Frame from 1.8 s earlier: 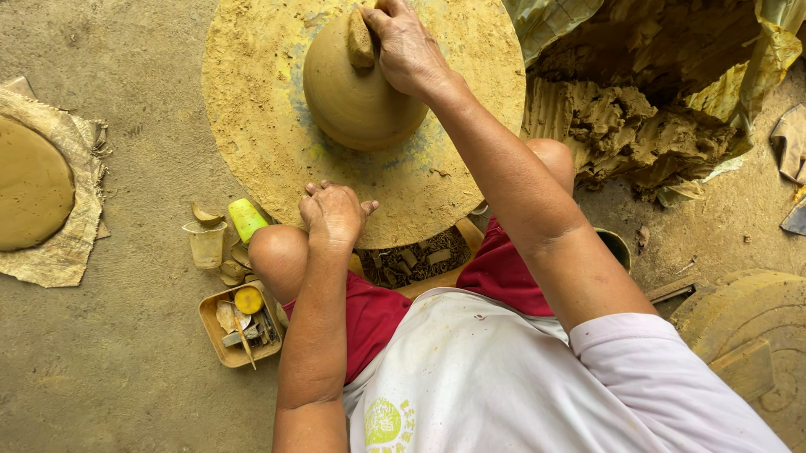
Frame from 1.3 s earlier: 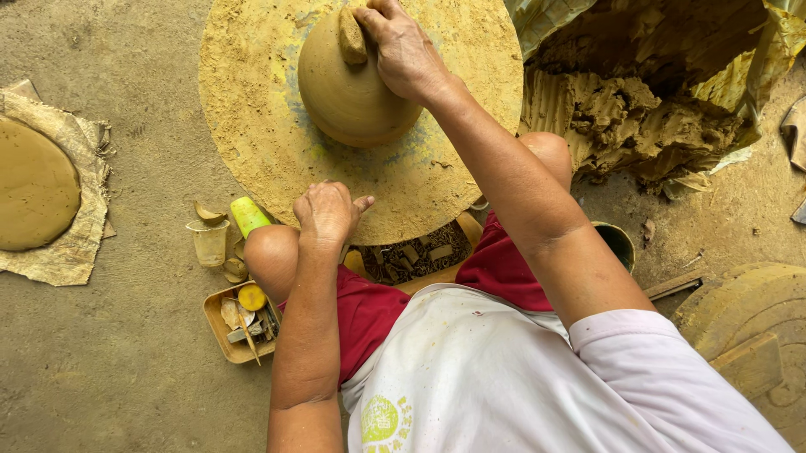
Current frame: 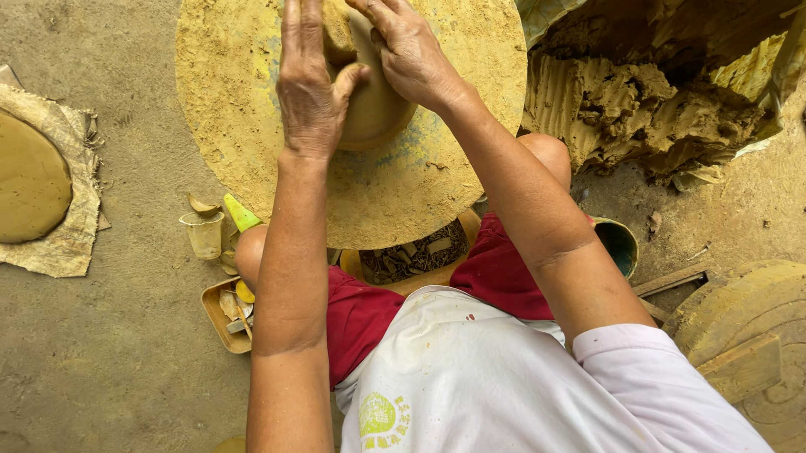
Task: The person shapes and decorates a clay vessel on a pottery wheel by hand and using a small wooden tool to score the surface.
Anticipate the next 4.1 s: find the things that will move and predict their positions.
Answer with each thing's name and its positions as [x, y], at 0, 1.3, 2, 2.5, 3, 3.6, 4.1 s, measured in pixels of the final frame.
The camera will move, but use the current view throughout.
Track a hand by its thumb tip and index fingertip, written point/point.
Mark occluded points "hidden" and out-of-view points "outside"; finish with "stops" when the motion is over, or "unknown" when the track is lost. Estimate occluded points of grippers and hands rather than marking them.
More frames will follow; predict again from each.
left hand: [360, 65]/[324, 3] [343, 64]/[321, 6] [343, 65]/[323, 6] [344, 65]/[323, 8] [345, 66]/[323, 8] [334, 138]/[308, 111] [429, 270]/[396, 212]
right hand: [368, 28]/outside [372, 81]/[355, 46] [385, 61]/[354, 33] [366, 28]/[354, 19] [371, 30]/[351, 15] [365, 31]/[363, 28] [396, 68]/[369, 34]

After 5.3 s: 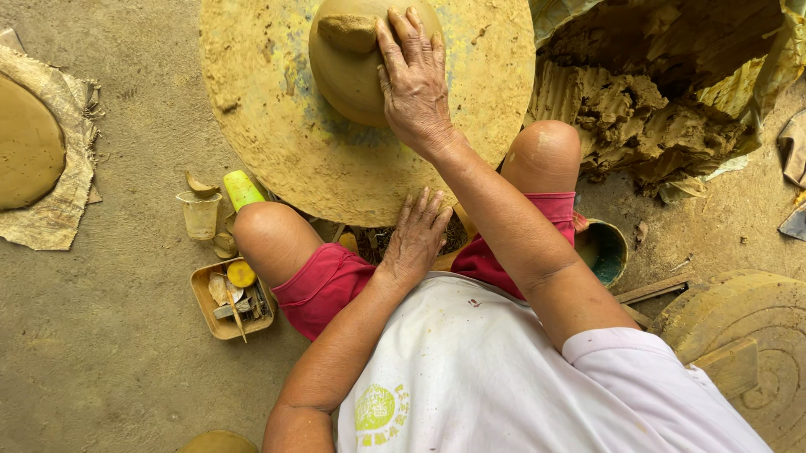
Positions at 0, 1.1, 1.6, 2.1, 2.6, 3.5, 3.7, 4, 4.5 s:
left hand: [444, 239]/[448, 206] [442, 237]/[449, 214] [443, 238]/[450, 215] [442, 239]/[450, 217] [454, 240]/[463, 218] [429, 237]/[437, 211] [445, 244]/[446, 210] [453, 243]/[460, 214] [451, 241]/[459, 223]
right hand: [384, 60]/[381, 21] [389, 79]/[378, 37] [377, 99]/[388, 50] [399, 32]/[369, 23] [421, 77]/[390, 44] [399, 78]/[409, 37] [393, 89]/[400, 46] [402, 89]/[405, 46] [412, 94]/[401, 51]

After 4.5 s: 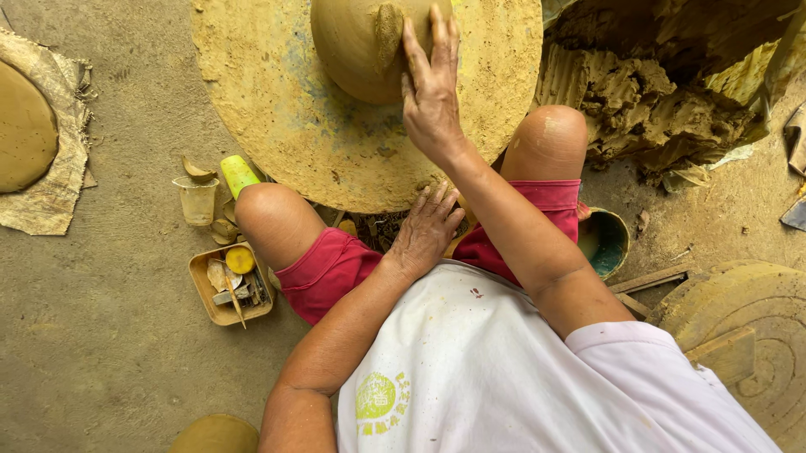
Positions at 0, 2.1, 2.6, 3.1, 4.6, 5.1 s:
left hand: [452, 228]/[460, 210] outside outside outside [380, 84]/outside [386, 95]/outside
right hand: [415, 76]/[405, 30] outside outside outside [398, 90]/outside [399, 96]/outside

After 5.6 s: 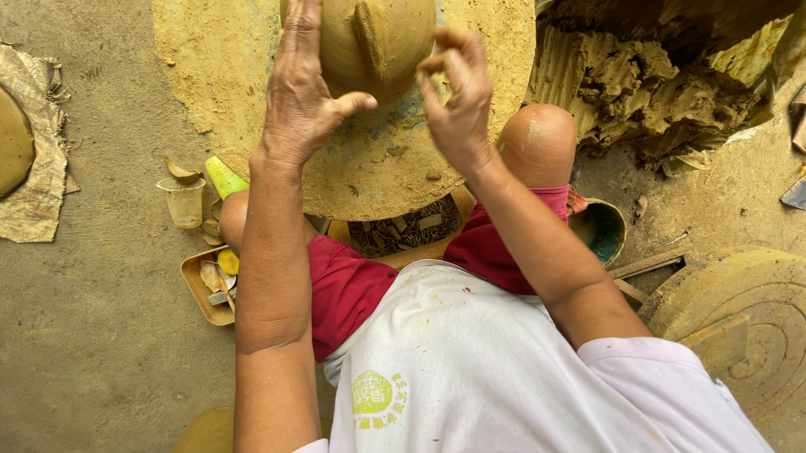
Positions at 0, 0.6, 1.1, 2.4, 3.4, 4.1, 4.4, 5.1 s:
left hand: [373, 104]/outside [289, 77]/outside [290, 86]/outside [286, 77]/[272, 5] [291, 84]/outside [292, 83]/outside [290, 84]/outside [299, 75]/outside
right hand: [419, 72]/[411, 61] [406, 71]/[398, 4] [413, 67]/[414, 12] [421, 94]/[418, 32] [432, 79]/[405, 9] [444, 97]/[438, 28] [469, 79]/[457, 17] [469, 27]/outside

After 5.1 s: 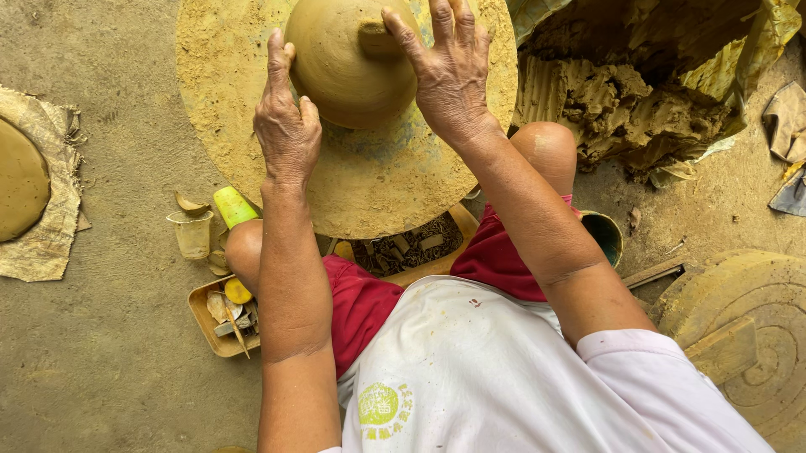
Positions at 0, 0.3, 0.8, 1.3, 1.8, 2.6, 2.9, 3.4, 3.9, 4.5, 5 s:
round clay-covered pottery wheel: [346, 68] [346, 68] [346, 68] [346, 68] [346, 68] [346, 68] [346, 68] [346, 68] [360, 58] [357, 75] [353, 74]
left hand: [297, 101]/[268, 33] [296, 105]/[267, 35] [301, 101]/[261, 32] [302, 103]/[259, 35] [303, 106]/[262, 38] [307, 102]/[261, 39] [307, 105]/[264, 40] [281, 132]/[234, 82] [299, 147]/[255, 141] [272, 148]/[231, 116] [309, 174]/[269, 165]
right hand: [447, 50]/[390, 16] [458, 63]/[414, 21] [444, 49]/[427, 26] [431, 67]/[395, 23] [452, 68]/[420, 21] [439, 27]/[379, 1] [460, 31]/[418, 6] [597, 49]/[614, 31] [688, 76]/[734, 41] [512, 39]/[504, 29] [387, 80]/[374, 21]

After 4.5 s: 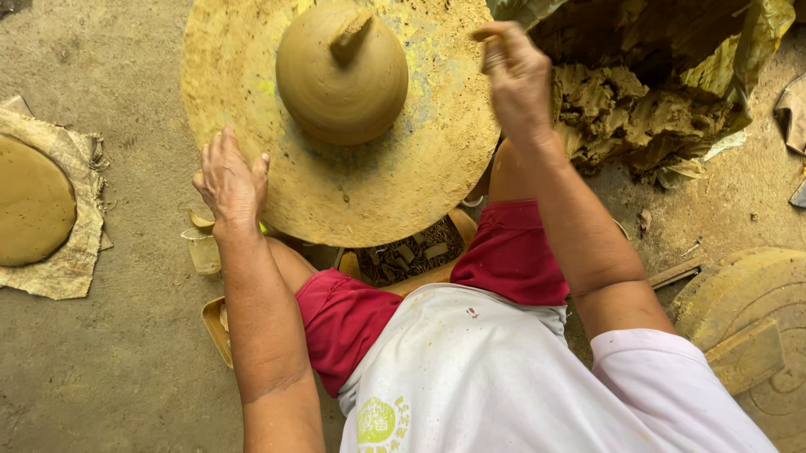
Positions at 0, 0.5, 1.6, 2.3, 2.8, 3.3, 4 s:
round clay-covered pottery wheel: [343, 86] [337, 85] [330, 98] stops
left hand: [266, 159]/[227, 130] [300, 182]/[263, 175] [301, 191]/[278, 205] [291, 195]/[253, 160] [286, 187]/[249, 158] [288, 189]/[251, 159] [265, 154]/[220, 126]
right hand: [486, 44]/[478, 36] [368, 88]/[354, 35] outside/[348, 9] outside/[310, 9] [311, 5]/[312, 41] outside/[302, 32] outside

